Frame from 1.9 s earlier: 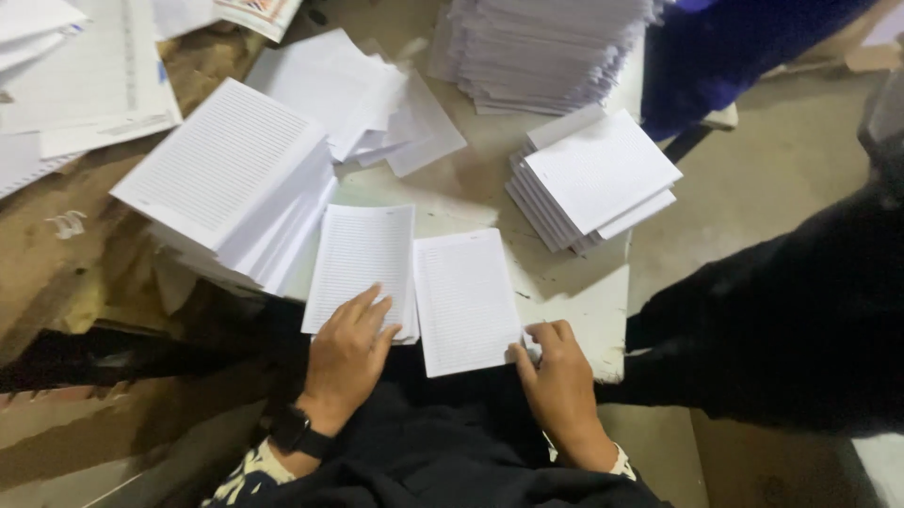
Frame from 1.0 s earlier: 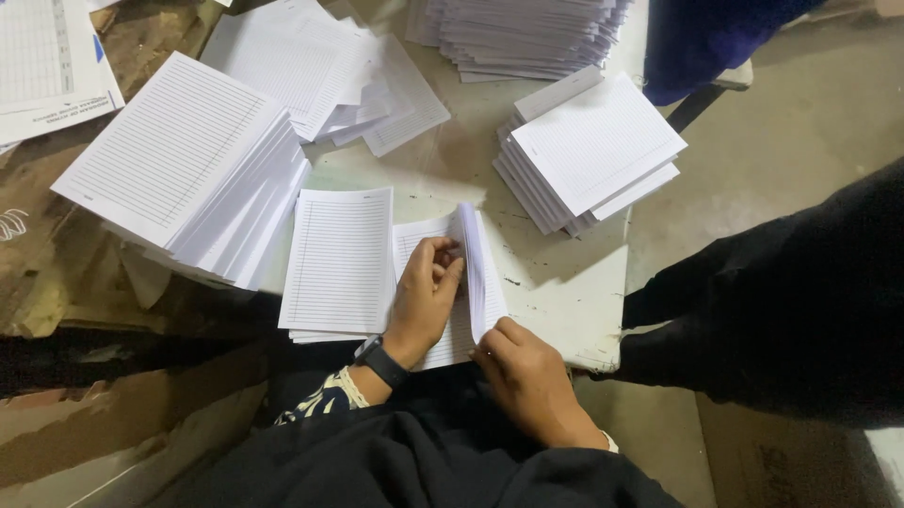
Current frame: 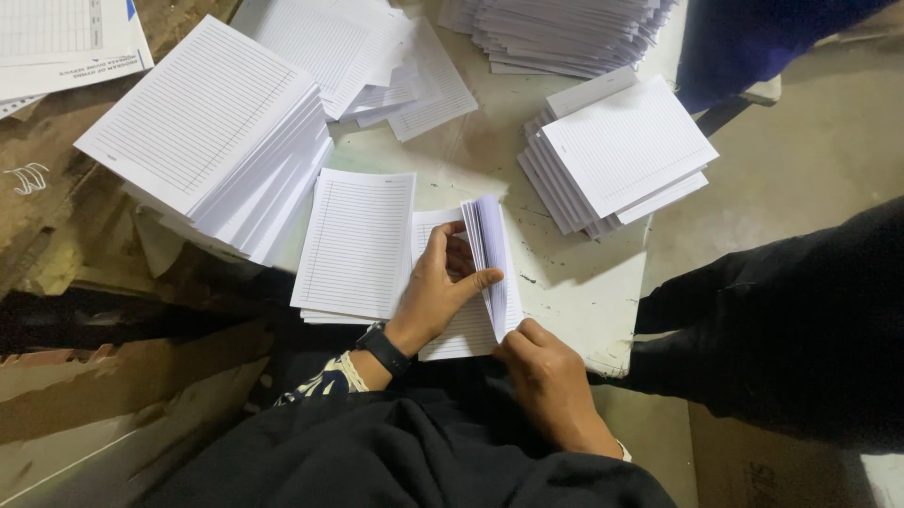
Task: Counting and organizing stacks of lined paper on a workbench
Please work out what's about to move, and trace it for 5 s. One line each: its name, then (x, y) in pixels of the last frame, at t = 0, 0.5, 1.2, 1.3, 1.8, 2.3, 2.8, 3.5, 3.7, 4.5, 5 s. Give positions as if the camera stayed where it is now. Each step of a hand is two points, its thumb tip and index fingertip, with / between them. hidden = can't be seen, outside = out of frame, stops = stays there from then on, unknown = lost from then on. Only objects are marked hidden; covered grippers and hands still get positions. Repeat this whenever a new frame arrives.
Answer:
left hand: (500, 272)/(471, 231) (496, 273)/(451, 201) (498, 273)/(469, 255) (498, 272)/(470, 252) (484, 267)/(452, 211) (496, 269)/(470, 253) (492, 269)/(465, 242) (496, 270)/(469, 254) (496, 270)/(469, 254) (489, 267)/(481, 250) (496, 269)/(473, 249)

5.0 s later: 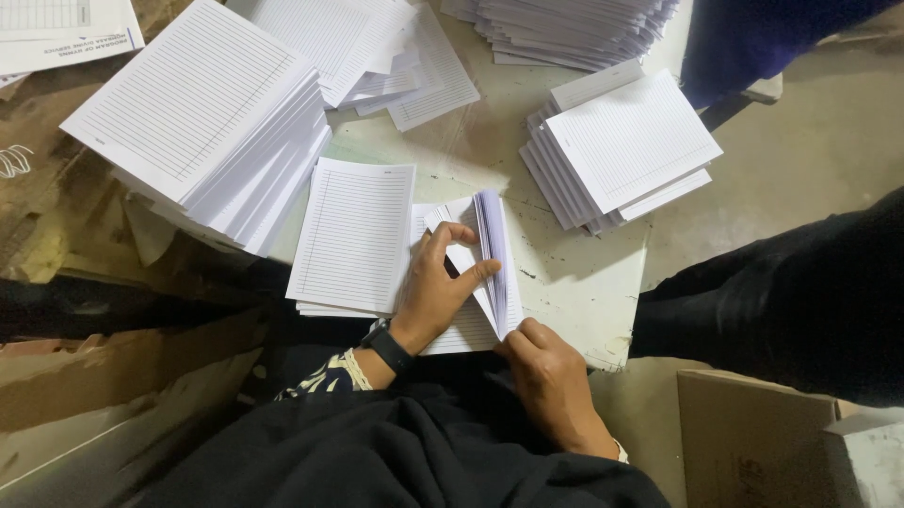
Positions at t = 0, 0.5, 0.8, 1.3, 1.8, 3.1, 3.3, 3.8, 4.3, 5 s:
thin stack of lined paper: (477, 274) (476, 273) (469, 271) (471, 279) (511, 308) (459, 269) (460, 267) (470, 268) (467, 275) (461, 296)
thicker stack of lined paper: (352, 237) (352, 237) (352, 237) (362, 233) (431, 262) (453, 308) stops
left hand: (498, 263)/(474, 243) (484, 260)/(452, 219) (486, 265)/(423, 190) (303, 286)/(340, 255) (436, 327)/(452, 299) (410, 274)/(385, 253) (419, 273)/(384, 252) (413, 268)/(399, 251) (413, 274)/(392, 254) (394, 281)/(406, 254)
right hand: (505, 342)/(519, 355) (503, 345)/(522, 356) (495, 342)/(504, 300) (508, 334)/(512, 314) (512, 355)/(537, 295) (509, 279)/(534, 260) (498, 284)/(521, 266) (500, 278)/(520, 263) (509, 285)/(543, 264) (535, 279)/(533, 260)

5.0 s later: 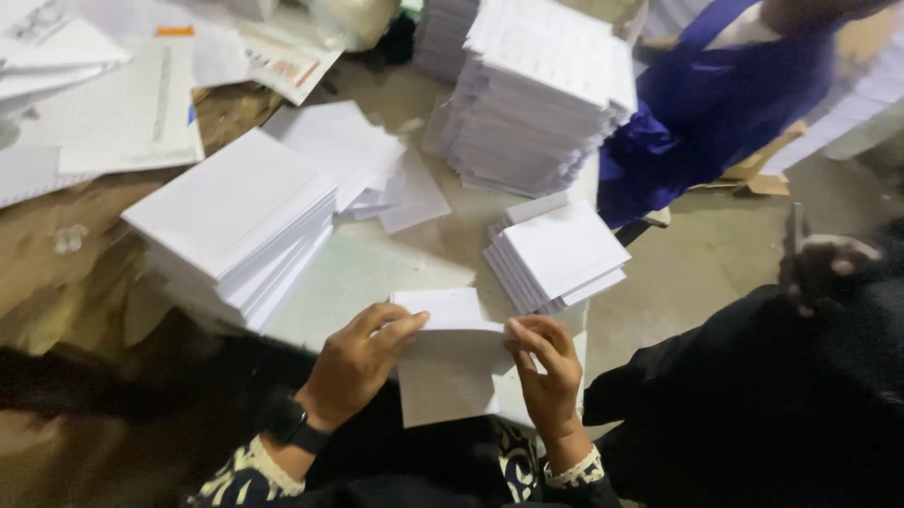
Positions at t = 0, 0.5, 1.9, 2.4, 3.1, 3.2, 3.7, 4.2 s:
thin stack of lined paper: (459, 350) (462, 337) (463, 334) (480, 331) (468, 341) (467, 340) (462, 322) (471, 335)
left hand: (407, 337)/(421, 314) (418, 327)/(409, 318) (412, 341)/(396, 317) (410, 336)/(429, 315) (421, 342)/(412, 326) (421, 343)/(414, 320) (423, 337)/(418, 314) (411, 340)/(401, 305)
right hand: (512, 340)/(512, 322) (492, 344)/(504, 333) (485, 353)/(511, 335) (526, 357)/(529, 327) (490, 357)/(497, 346) (485, 357)/(495, 349) (490, 366)/(482, 356) (500, 353)/(507, 341)

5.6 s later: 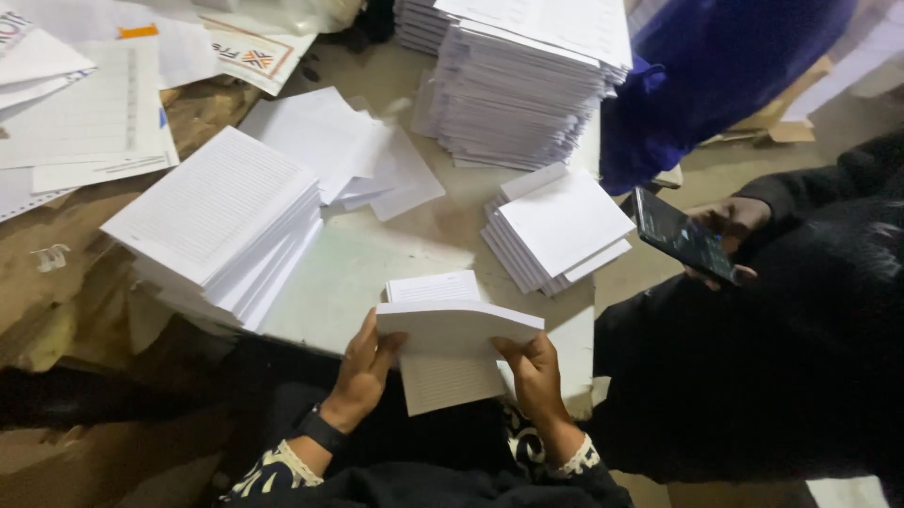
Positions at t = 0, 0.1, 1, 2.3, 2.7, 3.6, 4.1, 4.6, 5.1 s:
thin stack of lined paper: (459, 327) (459, 329) (546, 244) (573, 216) stops
thicker stack of lined paper: (445, 364) (445, 364) (445, 364) (445, 364) (445, 364) (426, 377) (453, 322) (450, 323) (459, 329)
left hand: (398, 332)/(406, 302) (399, 331)/(403, 307) (392, 327)/(403, 327) (361, 363)/(370, 358) (388, 384)/(385, 381) (416, 379)/(411, 370) (432, 335)/(413, 309) (435, 328)/(410, 314) (436, 336)/(416, 325)
right hand: (498, 339)/(503, 321) (500, 340)/(505, 321) (599, 284)/(593, 267) (610, 278)/(604, 272) (536, 374)/(538, 368) (454, 406)/(458, 378) (470, 343)/(487, 317) (460, 338)/(480, 310) (458, 344)/(477, 318)

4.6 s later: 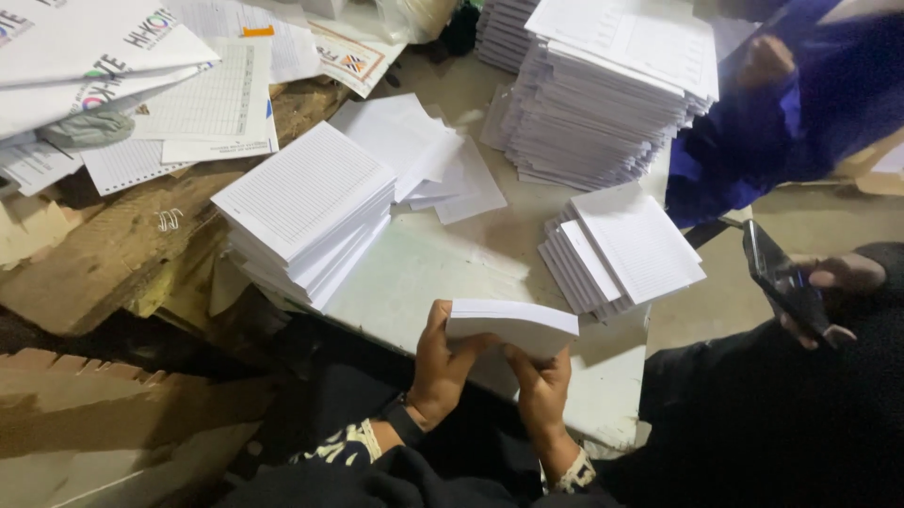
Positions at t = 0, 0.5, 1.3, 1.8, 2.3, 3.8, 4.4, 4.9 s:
thicker stack of lined paper: (511, 329) (517, 336) (492, 343) stops
left hand: (492, 333)/(468, 317) (491, 342)/(472, 328) (484, 349)/(452, 322) (491, 339)/(491, 317) (507, 338)/(511, 342) (504, 344)/(505, 349) (497, 335)/(503, 325) (502, 326)/(500, 322)
right hand: (512, 347)/(534, 324) (508, 353)/(529, 331) (500, 359)/(528, 332) (494, 362)/(533, 331) (514, 369)/(542, 356) (533, 404)/(550, 420) (518, 400)/(539, 413) (525, 411)/(545, 419)

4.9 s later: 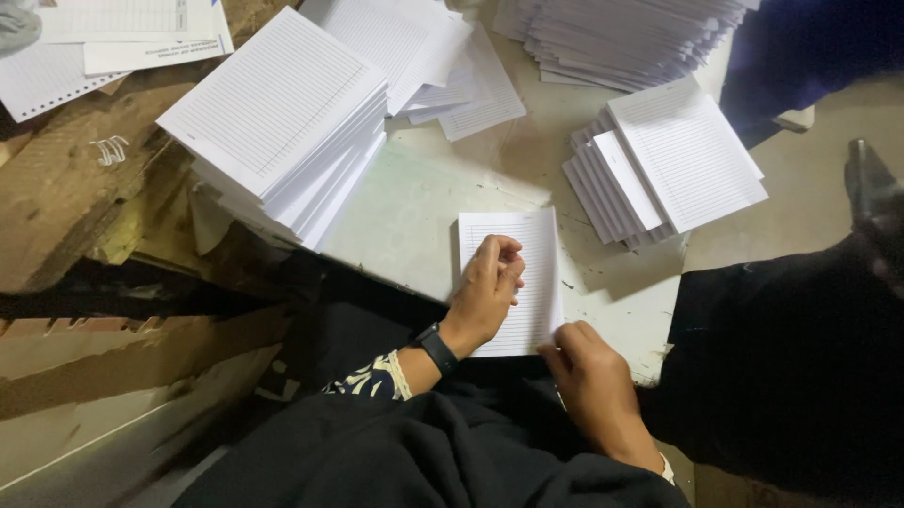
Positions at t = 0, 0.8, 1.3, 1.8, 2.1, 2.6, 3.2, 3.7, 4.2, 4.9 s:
left hand: (519, 261)/(517, 255) (551, 295)/(514, 245) (547, 293)/(513, 245) (544, 290)/(512, 242) (543, 289)/(507, 241) (532, 277)/(520, 270) (543, 284)/(514, 269) (528, 279)/(505, 226) (544, 282)/(515, 264) (538, 279)/(504, 245)
right hand: (544, 350)/(566, 359) (541, 359)/(555, 368) (545, 358)/(550, 367) (545, 356)/(555, 368) (544, 358)/(555, 369) (543, 357)/(555, 369) (548, 357)/(547, 366) (546, 356)/(559, 365) (544, 357)/(555, 370) (543, 357)/(546, 365)

